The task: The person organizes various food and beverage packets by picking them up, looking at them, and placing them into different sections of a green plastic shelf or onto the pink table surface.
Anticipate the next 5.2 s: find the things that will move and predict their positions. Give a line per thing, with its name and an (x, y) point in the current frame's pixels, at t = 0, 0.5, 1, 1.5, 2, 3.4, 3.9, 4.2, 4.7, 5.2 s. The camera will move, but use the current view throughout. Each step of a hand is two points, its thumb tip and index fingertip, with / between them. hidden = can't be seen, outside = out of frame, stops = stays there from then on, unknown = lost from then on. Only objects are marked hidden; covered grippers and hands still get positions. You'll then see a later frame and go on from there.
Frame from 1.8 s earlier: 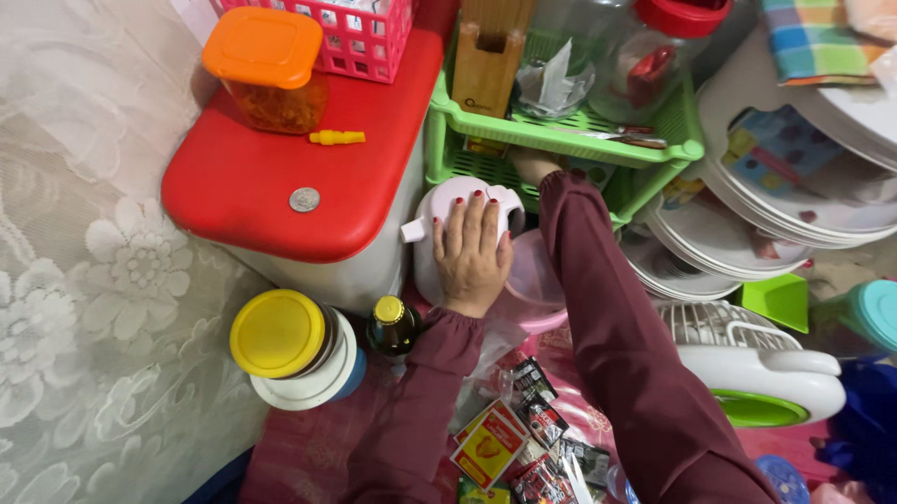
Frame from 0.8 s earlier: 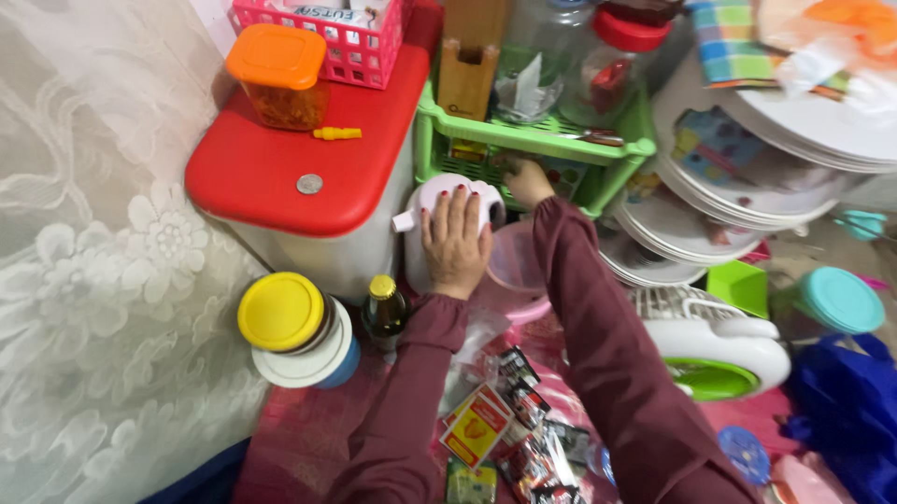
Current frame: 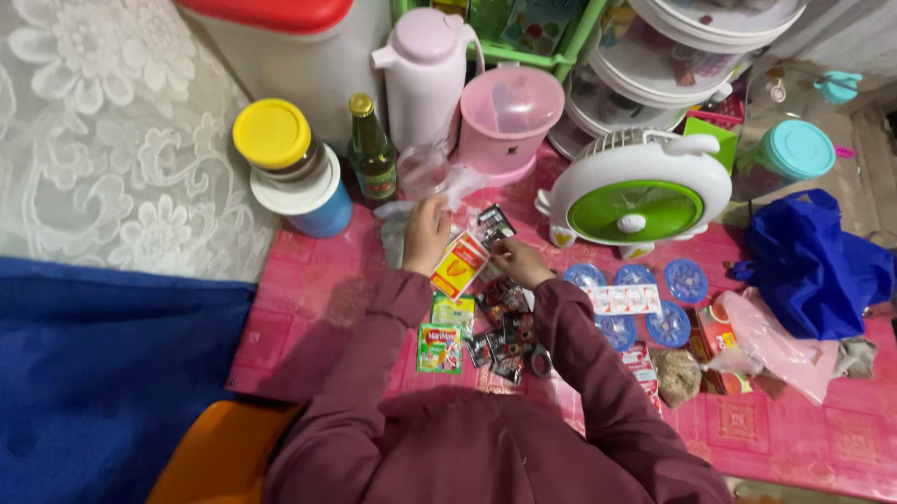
yellow and red packet: (458, 266) (462, 260) (484, 226) (501, 170) (521, 40) outside outside outside stops
left hand: (447, 214)/(444, 201) (455, 277)/(446, 250) (452, 239)/(451, 225) (477, 190)/(478, 189) (448, 46)/(436, 4) (449, 32)/outside (450, 32)/outside (450, 35)/outside (449, 81)/(442, 31) (428, 259)/(428, 254)
right hand: (494, 260)/(493, 250) (486, 251)/(486, 254) (513, 222)/(515, 218) (511, 192)/(511, 185) (531, 56)/(550, 41) (465, 5)/outside (468, 5)/outside (487, 6)/outside (510, 146)/(499, 137) (484, 279)/(474, 273)

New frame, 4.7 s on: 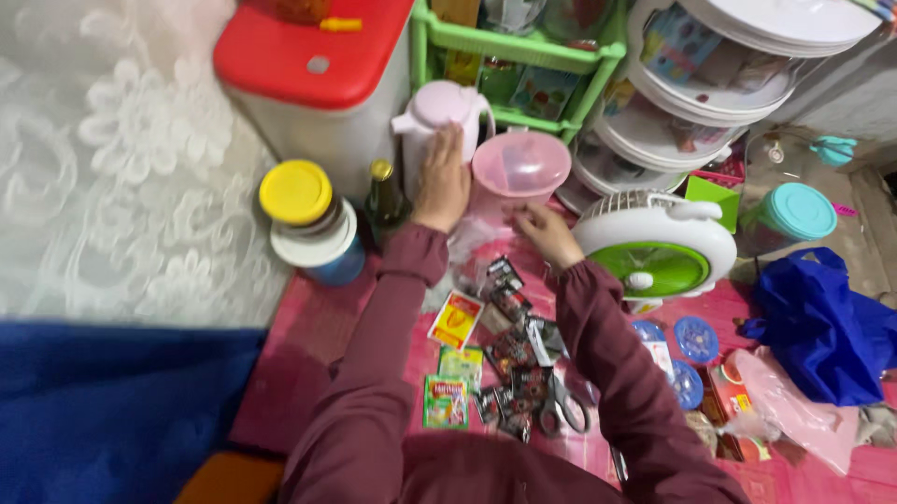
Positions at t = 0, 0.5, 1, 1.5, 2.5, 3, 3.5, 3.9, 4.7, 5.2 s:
yellow and red packet: (455, 319) (462, 329) (469, 313) (498, 274) (534, 96) (482, 74) (458, 71) (458, 72) (464, 63) (464, 63)
left hand: (463, 164)/(457, 123) (441, 321)/(440, 316) (453, 324)/(454, 314) (476, 293)/(477, 283) (472, 132)/(462, 91) (472, 126)/(459, 88) (470, 121)/(458, 84) (469, 122)/(458, 85) (471, 129)/(460, 83) (452, 291)/(451, 289)
right hand: (520, 220)/(509, 211) (495, 341)/(486, 335) (494, 325)/(484, 317) (518, 294)/(517, 279) (550, 109)/(552, 96) (506, 81)/(500, 71) (482, 83)/(476, 72) (481, 86)/(481, 71) (528, 149)/(517, 132) (527, 318)/(517, 311)

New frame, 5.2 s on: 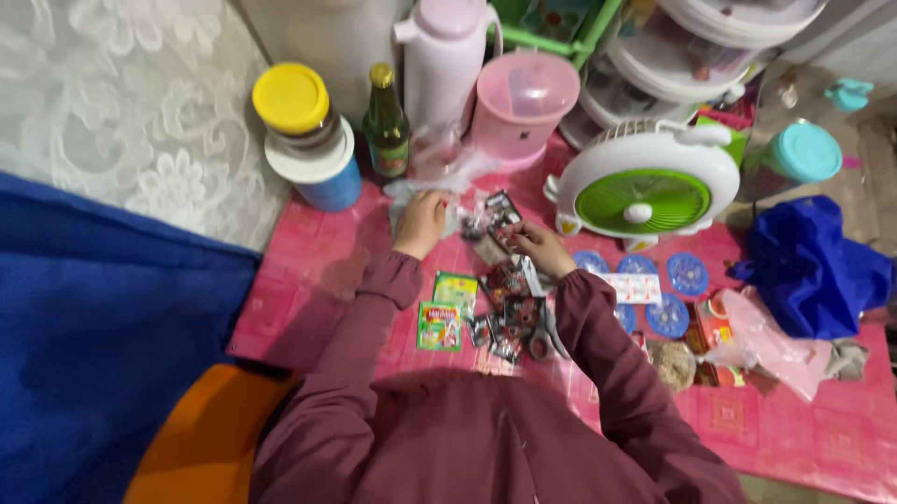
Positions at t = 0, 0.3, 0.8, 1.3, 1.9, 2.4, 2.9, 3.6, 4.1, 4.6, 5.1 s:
green Marimas drink sachet: (439, 326) (439, 326) (446, 298) (447, 282) (521, 207) (552, 196) (524, 189) (562, 91) (561, 27) (547, 23) (548, 32)
green and yellow seasoning packet: (454, 293) (456, 298) (451, 277) (450, 258) (466, 199) (486, 207) (503, 213) (491, 124) (490, 58) stops
left hand: (442, 206)/(442, 204) (442, 307)/(431, 282) (438, 304)/(432, 278) (441, 288)/(428, 258) (444, 197)/(450, 199) (463, 197)/(473, 197) (484, 196)/(492, 190) (474, 96)/(474, 89) (479, 31)/(477, 28) stops
right hand: (515, 240)/(506, 233) (495, 299)/(492, 297) (463, 302)/(472, 303) (458, 282)/(466, 282) (541, 217)/(548, 214) (580, 206)/(587, 208) (540, 210)/(538, 200) (582, 95)/(577, 89) (579, 23)/(582, 26) (561, 7)/(566, 13) (554, 19)/(565, 16)

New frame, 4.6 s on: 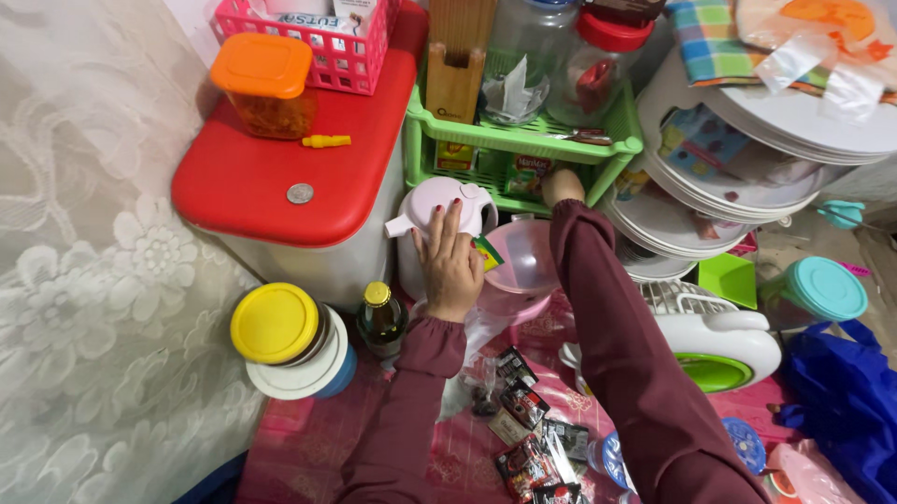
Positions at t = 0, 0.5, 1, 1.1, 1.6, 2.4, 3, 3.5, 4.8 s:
green Marimas drink sachet: (528, 175) (529, 179) (505, 174) (506, 174) (517, 179) hidden hidden hidden hidden
green and yellow seasoning packet: (485, 253) (483, 251) (485, 254) (485, 255) (484, 232) (485, 196) (485, 199) (492, 204) (514, 169)
left hand: (472, 249)/(470, 243) (470, 246)/(469, 244) (472, 249)/(470, 243) (472, 249)/(470, 243) (465, 230)/(465, 228) (466, 200)/(462, 191) (466, 202)/(462, 193) (470, 199)/(466, 196) (463, 214)/(464, 197)
right hand: (543, 175)/(548, 177) (537, 182)/(547, 177) (511, 183)/(517, 176) (516, 178)/(520, 171) (524, 162)/(527, 151) (535, 195)/(531, 190) (536, 197)/(536, 199) (532, 179)/(526, 181) (527, 162)/(530, 161)

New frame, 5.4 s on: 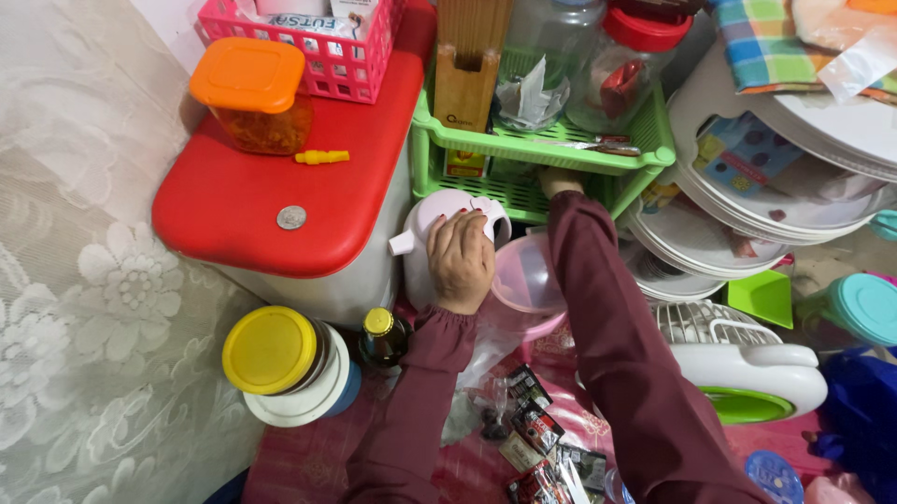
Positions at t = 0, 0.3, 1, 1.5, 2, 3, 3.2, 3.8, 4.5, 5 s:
green and yellow seasoning packet: (519, 169) (544, 178) (560, 182) (556, 181) (571, 178) stops
pile of black and red coffee sachets: (538, 487) (538, 487) (538, 487) (538, 487) (538, 487) (538, 487) outside (501, 471) (495, 463) (496, 485)
scissors: (573, 484) (573, 484) (573, 484) (573, 484) (573, 484) (573, 484) (573, 484) outside outside outside
left hand: (478, 232)/(481, 216) (479, 237)/(482, 222) (481, 238)/(482, 223) (479, 238)/(481, 223) (485, 239)/(487, 225) (507, 490)/(501, 472) outside outside/(515, 500) outside/(520, 499) outside
right hand: (540, 164)/(539, 162) (564, 172)/(563, 169) (553, 177)/(549, 169) (537, 200)/(538, 194) (533, 209)/(547, 194) outside outside outside (556, 499)/(561, 461) (552, 449)/(570, 430)

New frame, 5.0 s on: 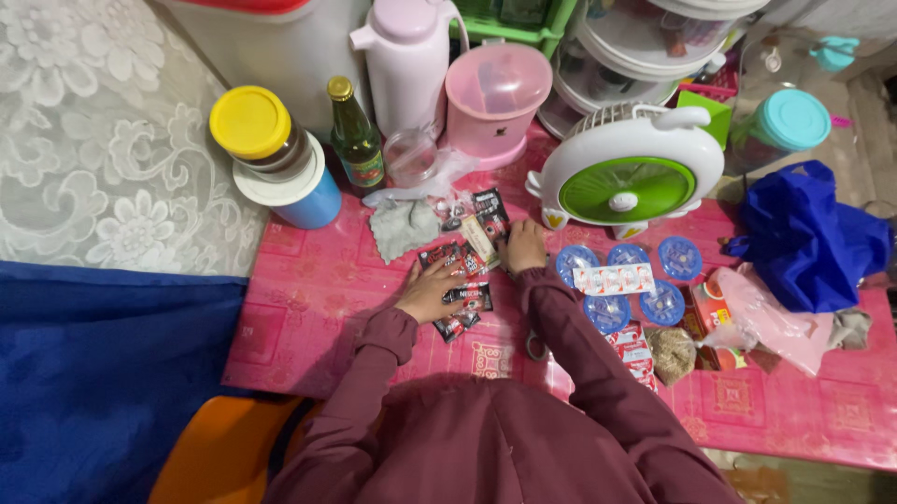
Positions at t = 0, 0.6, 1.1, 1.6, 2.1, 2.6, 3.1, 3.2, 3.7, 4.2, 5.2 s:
black Nescafe sachet: (488, 204) (488, 204) (487, 208) (493, 204) (497, 218) (476, 233) (477, 228) (477, 222) (521, 46) outside (506, 14)
black Nescafe sachet: (495, 227) (455, 233) (443, 251) (438, 247) (458, 229) (465, 240) (471, 233) (471, 227) (520, 49) outside (505, 14)
left hand: (460, 308)/(464, 279) (460, 240)/(459, 229) (431, 248)/(438, 246) (432, 250)/(432, 244) (445, 230)/(454, 226) (467, 240)/(470, 229) (467, 231)/(468, 226) (467, 224)/(467, 219) (448, 226)/(451, 230) (440, 233)/(437, 235) (438, 213)/(436, 214)
right hand: (499, 242)/(515, 226) (487, 246)/(485, 241) (487, 232)/(489, 203) (507, 217)/(514, 217) (525, 217)/(523, 211) (502, 230)/(504, 214) (494, 238)/(494, 232) (493, 227)/(493, 219) (546, 38)/(546, 29) outside outside

